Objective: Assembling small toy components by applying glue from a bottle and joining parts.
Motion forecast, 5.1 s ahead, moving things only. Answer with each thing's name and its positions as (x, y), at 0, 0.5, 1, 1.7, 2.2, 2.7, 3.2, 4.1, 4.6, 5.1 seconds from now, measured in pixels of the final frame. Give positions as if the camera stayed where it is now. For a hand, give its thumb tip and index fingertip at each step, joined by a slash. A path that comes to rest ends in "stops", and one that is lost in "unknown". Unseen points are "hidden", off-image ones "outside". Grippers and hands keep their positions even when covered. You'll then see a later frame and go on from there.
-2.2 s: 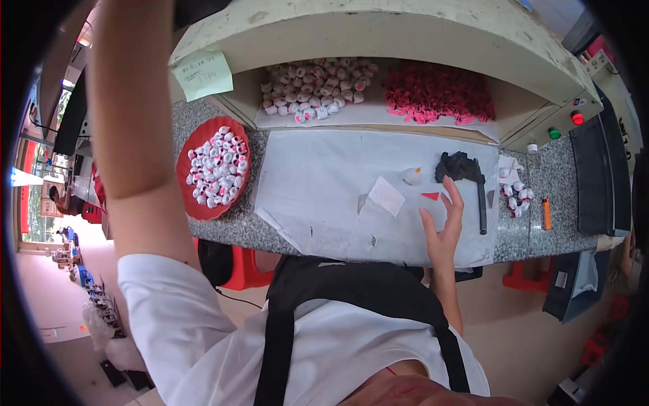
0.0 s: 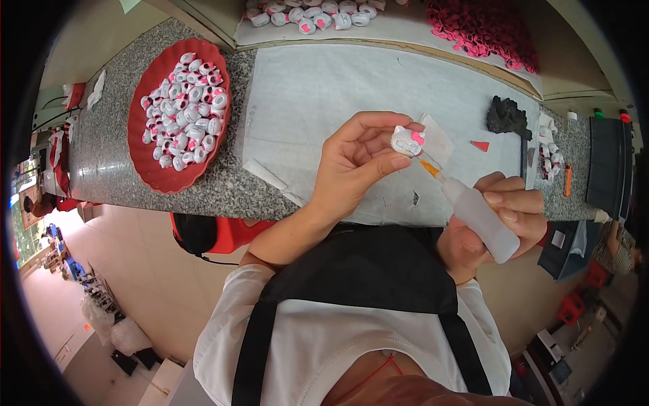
translucent glue bottle with orange needle tip: (479, 217) (483, 218) (480, 218) (471, 218) (494, 212) (474, 47) (461, 61) (463, 162) (464, 163) (454, 172)
white toy cat head with pink bow: (408, 141) (405, 140) (409, 143) (410, 149) (408, 144) (395, 132) (392, 125) (406, 141) (409, 148) (418, 160)
tiny pink toy sunglasses: hidden hidden hidden hidden hidden hidden hidden (411, 157) (412, 157) (418, 170)
left hand: (406, 160)/(402, 118) (405, 160)/(401, 117) (408, 165)/(406, 122) (410, 169)/(414, 130) (409, 163)/(409, 125) (399, 152)/(390, 112) (394, 146)/(387, 107) (404, 157)/(407, 127) (405, 164)/(408, 132) (406, 177)/(417, 145)
right hand: (445, 245)/(510, 216) (447, 243)/(513, 217) (445, 241)/(511, 218) (436, 243)/(502, 219) (463, 228)/(522, 211) (460, 51)/(464, 38) (455, 61)/(459, 51) (426, 160)/(432, 153) (423, 162)/(443, 145) (415, 178)/(425, 141)

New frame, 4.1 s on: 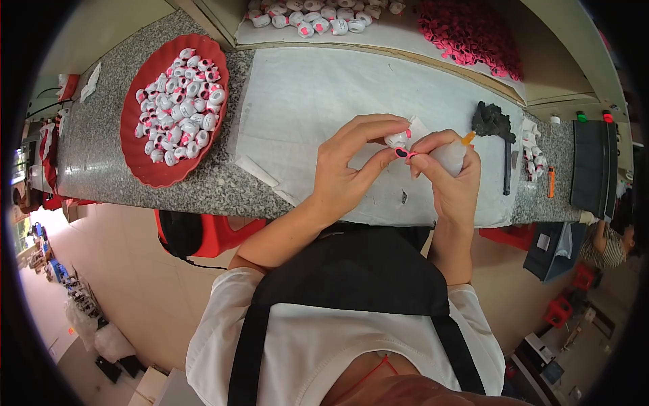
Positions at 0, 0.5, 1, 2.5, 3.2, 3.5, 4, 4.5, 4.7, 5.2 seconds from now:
translucent glue bottle with orange needle tip: (451, 156) (453, 156) (444, 165) (444, 166) (447, 179) (444, 177) (433, 152) (432, 143) (424, 138) (457, 133)
white toy cat head with pink bow: (398, 138) (401, 144) (409, 155) (411, 159) (412, 184) (406, 174) (319, 115) hidden hidden hidden
tiny pink toy sunglasses: (402, 153) (403, 153) (409, 165) (409, 167) hidden hidden hidden hidden hidden hidden
left hand: (395, 154)/(399, 125) (397, 159)/(400, 129) (398, 170)/(408, 141) (399, 168)/(412, 147) (404, 201)/(409, 181) (394, 187)/(401, 164) (310, 123)/(312, 98) (388, 18)/(393, 8) (394, 7)/outside (386, 104)/(394, 88)
right hand: (416, 156)/(422, 150) (414, 158)/(432, 142) (406, 173)/(415, 138) (411, 171)/(415, 141) (416, 194)/(419, 168) (407, 188)/(415, 160) (408, 156)/(407, 119) (429, 151)/(433, 124) (417, 151)/(423, 126) (457, 145)/(464, 112)

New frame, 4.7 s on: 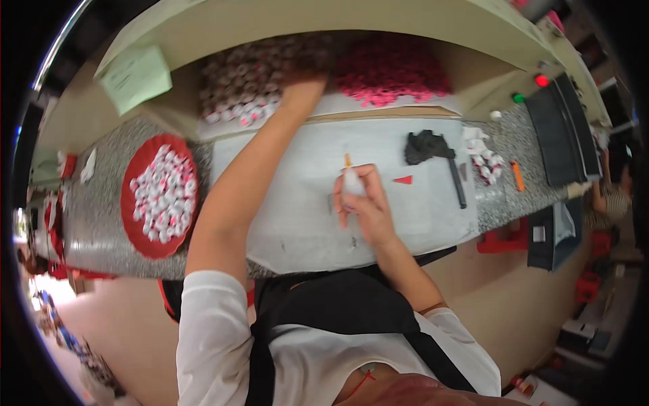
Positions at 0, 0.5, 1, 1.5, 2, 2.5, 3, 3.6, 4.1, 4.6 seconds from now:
translucent glue bottle with orange needle tip: (352, 186) (374, 172) (390, 221) (365, 235) (364, 237) (368, 238) (362, 240) (357, 239) (365, 235) (387, 107)
white toy cat head with pink bow: hidden (302, 164) (312, 190) (309, 192) (308, 192) (307, 193) (311, 193) (314, 197) (312, 195) (297, 188)
left hand: (318, 74)/(322, 63) (303, 169)/(310, 153) (312, 204)/(308, 173) (309, 207)/(305, 175) unknown
right hand: (347, 198)/(349, 175) (375, 183)/(377, 152) (385, 237)/(410, 203) (343, 256)/(380, 227) (343, 257)/(377, 229) (348, 255)/(382, 229) (344, 258)/(377, 232) (343, 257)/(374, 229) (350, 248)/(381, 224) (374, 115)/(377, 99)

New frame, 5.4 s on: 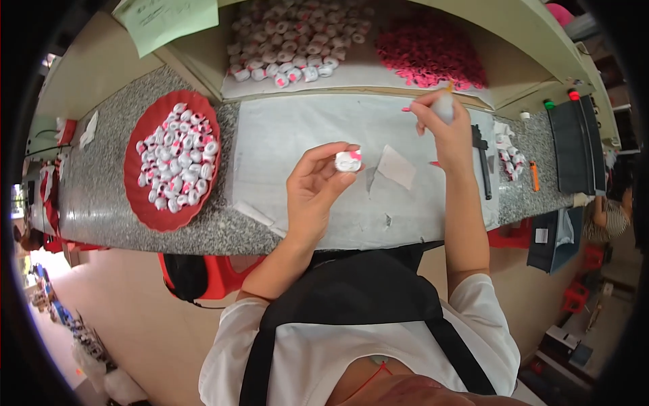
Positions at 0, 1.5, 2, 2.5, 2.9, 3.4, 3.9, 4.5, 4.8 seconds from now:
translucent glue bottle with orange needle tip: (443, 107) (404, 180) (408, 182) (410, 185) (408, 183) (410, 180) (431, 173) (433, 171) (429, 168)
white toy cat head with pink bow: (348, 160) (371, 181) (375, 187) (373, 186) (373, 177) (372, 175) (363, 166) (252, 145) hidden
tiny pink toy sunglasses: hidden (371, 188) (376, 193) (375, 188) (374, 185) (373, 184) (363, 175) (258, 149) hidden
left hand: (349, 173)/(339, 142) (363, 194)/(366, 171) (367, 198)/(371, 178) (363, 197)/(370, 176) (365, 190)/(370, 166) (363, 188)/(366, 164) (360, 181)/(360, 154) (254, 157)/(242, 135) (258, 107)/(250, 84)
right hand: (413, 108)/(418, 107) (373, 196)/(376, 166) (378, 198)/(380, 174) (377, 200)/(382, 176) (377, 189)/(378, 165) (382, 184)/(376, 161) (403, 173)/(403, 164) (410, 163)/(412, 156) (405, 162)/(407, 156)

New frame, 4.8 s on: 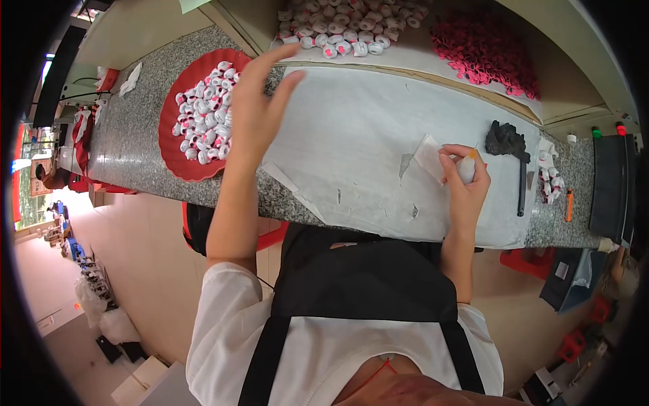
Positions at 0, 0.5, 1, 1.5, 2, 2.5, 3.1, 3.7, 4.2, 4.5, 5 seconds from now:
translucent glue bottle with orange needle tip: (467, 168) (467, 165) (501, 196) (449, 216) (449, 219) (451, 217) (448, 215) (460, 214) (462, 66) (430, 55) (431, 57)
white toy cat head with pink bow: hidden (388, 67) (399, 144) (396, 146) (397, 148) (398, 149) (401, 151) (398, 147) (380, 136) (377, 138) (354, 127)
left hand: (301, 73)/(297, 49) (392, 78)/(398, 62) (395, 157)/(396, 124) (394, 164)/(392, 128) (395, 165)/(392, 129) (395, 167)/(393, 129) (398, 171)/(398, 136) (398, 165)/(397, 133) (382, 155)/(373, 121) (377, 154)/(369, 121) (354, 140)/(322, 87)
right hand: (444, 157)/(447, 151) (463, 168)/(473, 149) (494, 207)/(516, 183) (428, 235)/(474, 209) (428, 232)/(470, 214) (432, 229)/(475, 215) (416, 226)/(466, 211) (430, 221)/(483, 206) (453, 72)/(458, 63) (439, 65)/(441, 60) (439, 67)/(439, 56)

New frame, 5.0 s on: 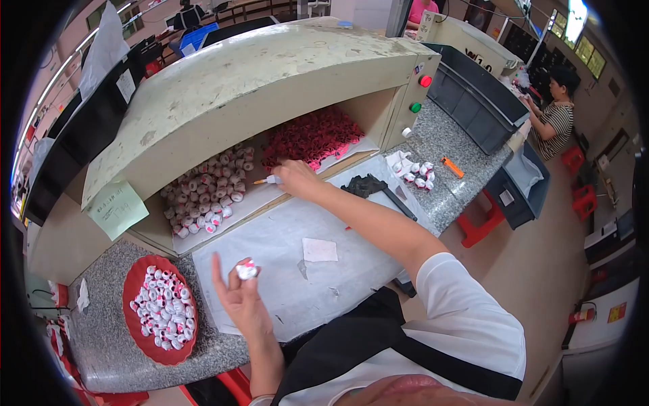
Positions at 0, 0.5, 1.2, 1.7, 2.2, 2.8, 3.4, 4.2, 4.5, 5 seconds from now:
translucent glue bottle with orange needle tip: (274, 180) (292, 189) (321, 242) (326, 242) (339, 242) (334, 247) (331, 257) stops
white toy cat head with pink bow: (247, 270) (35, 262) (269, 257) (273, 257) (276, 261) (296, 258) (296, 262) (307, 271) (307, 267) (305, 264)
tiny pink toy sunglasses: hidden hidden (296, 251) (296, 254) (307, 258) (303, 266) (300, 268) (311, 275) (310, 272) (308, 269)
right hand: (284, 182)/(279, 174) (286, 201)/(284, 194) (303, 253)/(301, 249) (306, 255)/(306, 251) (318, 257)/(321, 252) (313, 263)/(315, 256) (312, 268)/(309, 249) (315, 279)/(309, 261) (314, 275)/(309, 259) (312, 271)/(304, 256)

